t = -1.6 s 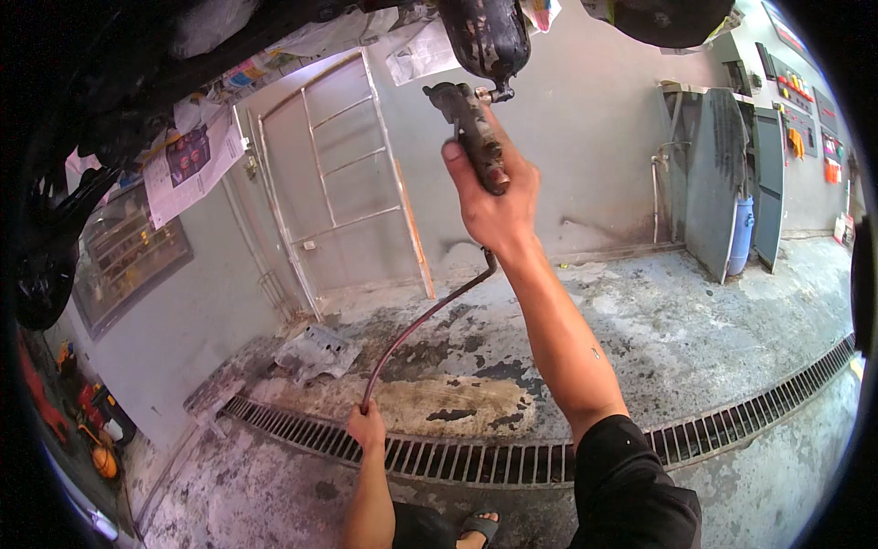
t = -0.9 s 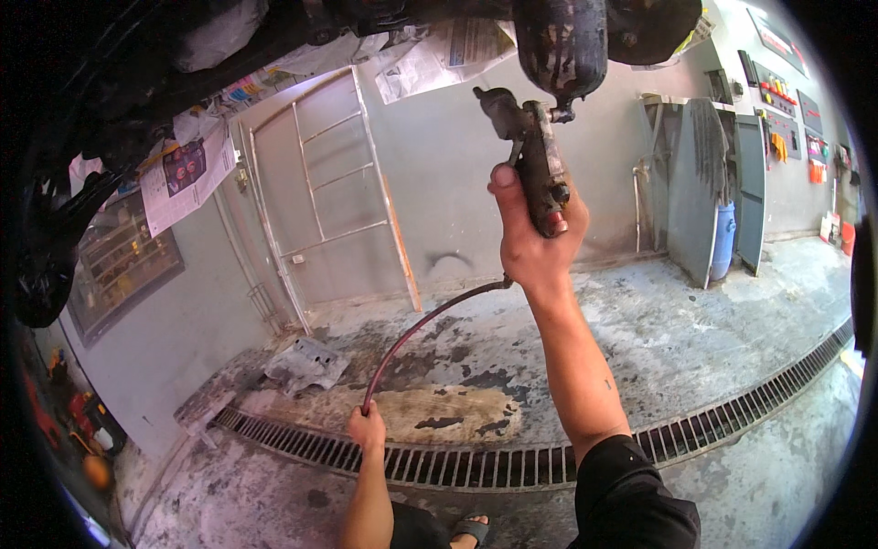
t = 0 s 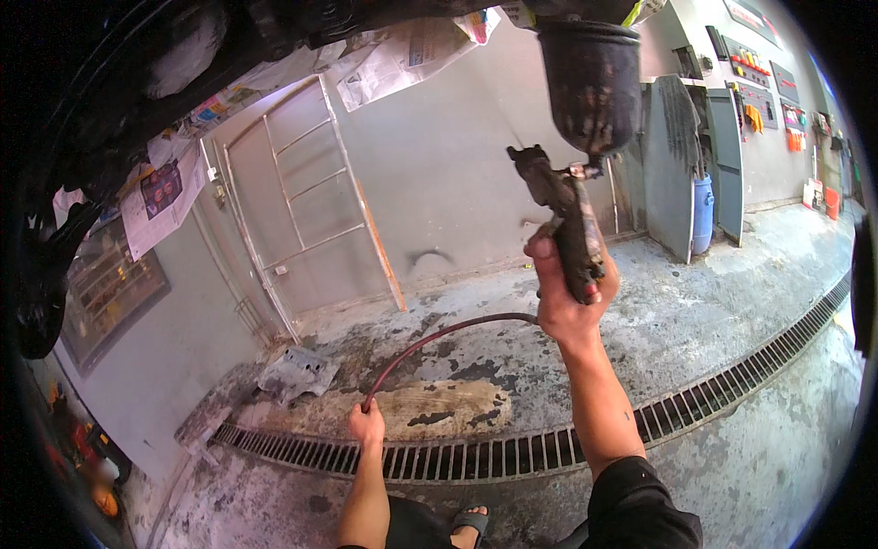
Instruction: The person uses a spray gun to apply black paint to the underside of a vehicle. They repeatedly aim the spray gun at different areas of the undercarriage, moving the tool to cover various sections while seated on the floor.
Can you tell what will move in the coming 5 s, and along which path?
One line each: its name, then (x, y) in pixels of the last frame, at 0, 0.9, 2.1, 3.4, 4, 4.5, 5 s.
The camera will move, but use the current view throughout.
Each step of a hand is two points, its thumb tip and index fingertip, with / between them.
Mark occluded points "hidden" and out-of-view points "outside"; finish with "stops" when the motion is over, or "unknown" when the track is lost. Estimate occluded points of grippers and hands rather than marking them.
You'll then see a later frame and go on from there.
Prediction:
spray gun with black paint cup: (565, 192) (526, 235) (628, 244) (670, 258) (623, 260) (697, 280) (670, 260)
dark red air hose: (438, 334) (428, 342) (470, 343) (484, 344) (467, 345) (487, 337) (476, 338)
left hand: (372, 401)/(368, 410) (371, 401)/(368, 414) (388, 399)/(384, 406) (399, 396)/(395, 406) stops
right hand: (529, 242)/(563, 193) (505, 288)/(535, 231) (599, 289)/(634, 243) (631, 307)/(667, 255) (595, 321)/(636, 264) (656, 346)/(694, 266) (631, 312)/(664, 254)

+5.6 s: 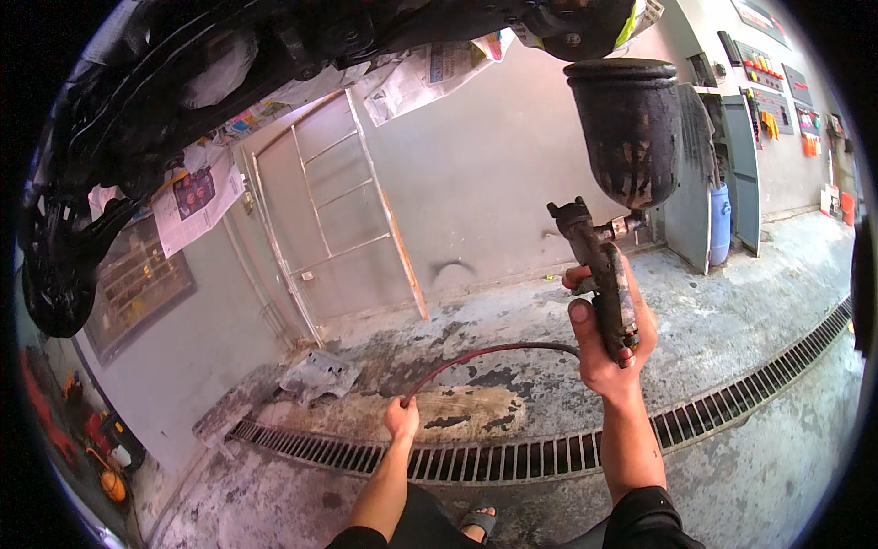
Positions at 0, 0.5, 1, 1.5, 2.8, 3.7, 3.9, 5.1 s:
spray gun with black paint cup: (597, 248) (614, 243) (560, 133) (482, 76) (506, 177) (778, 225) (793, 243) (751, 202)
dark red air hose: (480, 351) (486, 353) (466, 335) (467, 318) (469, 346) (544, 372) stops
left hand: (413, 398)/(408, 408) (416, 399)/(409, 409) (392, 394)/(386, 405) (391, 395)/(388, 408) (394, 405)/(390, 418) (443, 416)/(441, 425) (440, 415)/(437, 426) (433, 419)/(432, 431)
right hand: (570, 304)/(603, 244) (581, 298)/(620, 240) (528, 188)/(567, 126) (454, 121)/(482, 72) (477, 226)/(508, 163) (771, 281)/(746, 244) (783, 303)/(756, 254) (732, 241)/(715, 235)

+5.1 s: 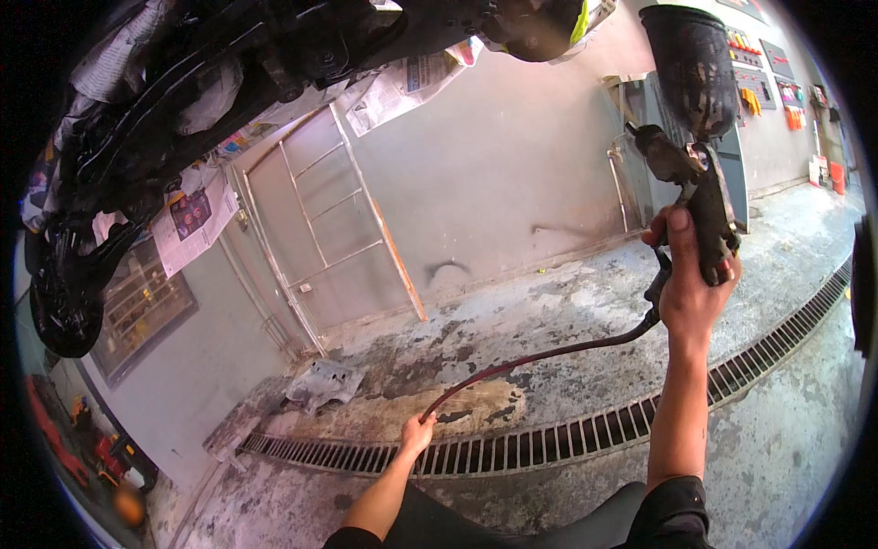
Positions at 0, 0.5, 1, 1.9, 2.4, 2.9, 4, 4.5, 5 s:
spray gun with black paint cup: (696, 172) (682, 138) (673, 107) (642, 60) (650, 74) (656, 104) (610, 139) (609, 138) (617, 130)
dark red air hose: (535, 357) (538, 349) (532, 335) (555, 338) (555, 339) (552, 346) (527, 351) (530, 346) (538, 347)
right hand: (678, 211)/(664, 208) (659, 168)/(658, 156) (641, 138)/(646, 124) (613, 80)/(618, 86) (624, 94)/(627, 97) (630, 128)/(641, 103) (586, 169)/(609, 134) (587, 169)/(610, 135) (596, 157)/(619, 123)

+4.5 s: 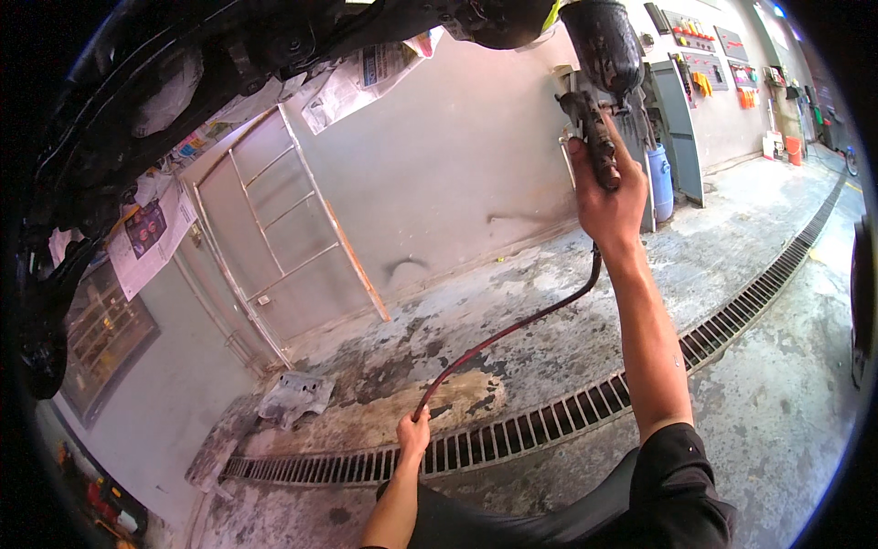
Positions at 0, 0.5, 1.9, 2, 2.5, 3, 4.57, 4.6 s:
spray gun with black paint cup: (593, 115) (600, 107) (486, 162) (463, 174) (404, 182) (338, 182) (351, 162) (350, 161)
dark red air hose: (508, 331) (515, 331) (526, 390) (511, 387) (514, 393) (465, 355) stops
left hand: (425, 406)/(425, 418) (426, 406)/(427, 417) (551, 312)/(525, 239) (537, 274)/(513, 222) (432, 218)/(435, 187) (336, 200)/(375, 194) (359, 169)/(388, 182) (359, 169)/(387, 182)
right hand: (573, 144)/(592, 113) (582, 132)/(601, 101) (438, 238)/(493, 143) (422, 245)/(472, 141) (457, 335)/(472, 228) (653, 409)/(671, 389) (678, 502)/(691, 502) (678, 504)/(690, 504)

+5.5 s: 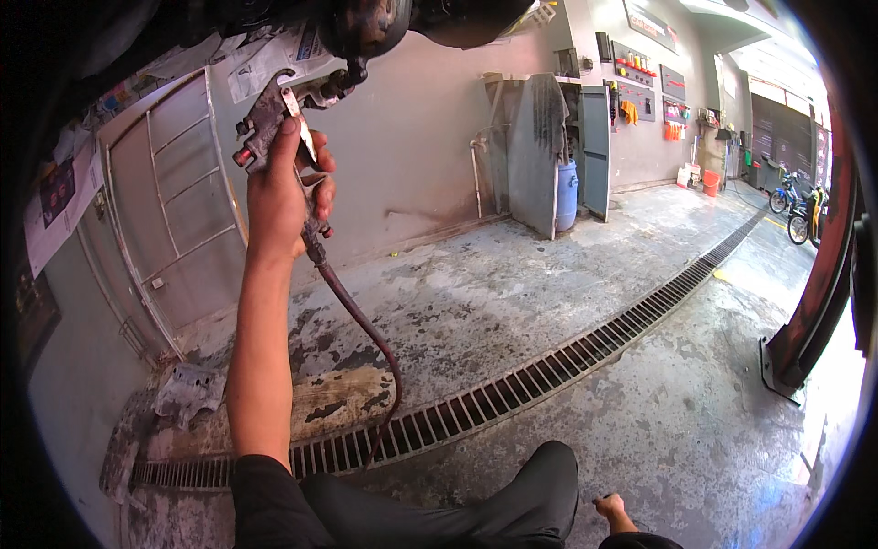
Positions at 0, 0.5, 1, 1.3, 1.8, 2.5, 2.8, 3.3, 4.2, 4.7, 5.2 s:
spray gun with black paint cup: (281, 106) (287, 103) (282, 77) (275, 65) (299, 69) (301, 30) (320, 44) (348, 101) (606, 129) (588, 95) (581, 92)
dark red air hose: (384, 350) (388, 345) (392, 338) (405, 341) (394, 345) (408, 327) (408, 339) (425, 337) (503, 362) (482, 328) (497, 320)
left hand: (289, 117)/(321, 141) (295, 114)/(321, 139) (294, 94)/(322, 123) (283, 84)/(324, 104) (311, 89)/(334, 115) (315, 47)/(349, 81) (331, 70)/(355, 102) (399, 151)/(367, 132) (609, 253)/(560, 137) (413, 358)/(383, 328) (449, 442)/(448, 405)
right hand: (590, 500)/(603, 505) (588, 504)/(599, 510) (587, 502)/(597, 511) (586, 506)/(597, 510) (585, 507)/(597, 513) (584, 508)/(594, 516) (584, 509)/(595, 516) (595, 356)/(602, 336) (580, 166)/(573, 157) (555, 127)/(578, 102) (546, 124)/(564, 96)

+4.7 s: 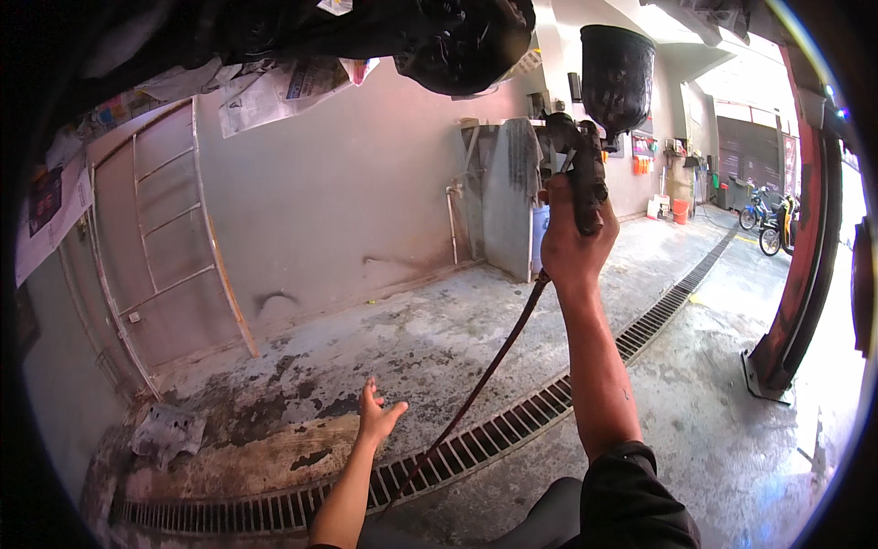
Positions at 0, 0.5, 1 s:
spray gun with black paint cup: (584, 148) (579, 146) (642, 150)
dark red air hose: (488, 373) (503, 365) (504, 361)
left hand: (405, 405)/(372, 377) (446, 486)/(440, 450) (426, 458)/(418, 458)
right hand: (555, 180)/(574, 155) (547, 178)/(561, 150) (621, 167)/(612, 160)

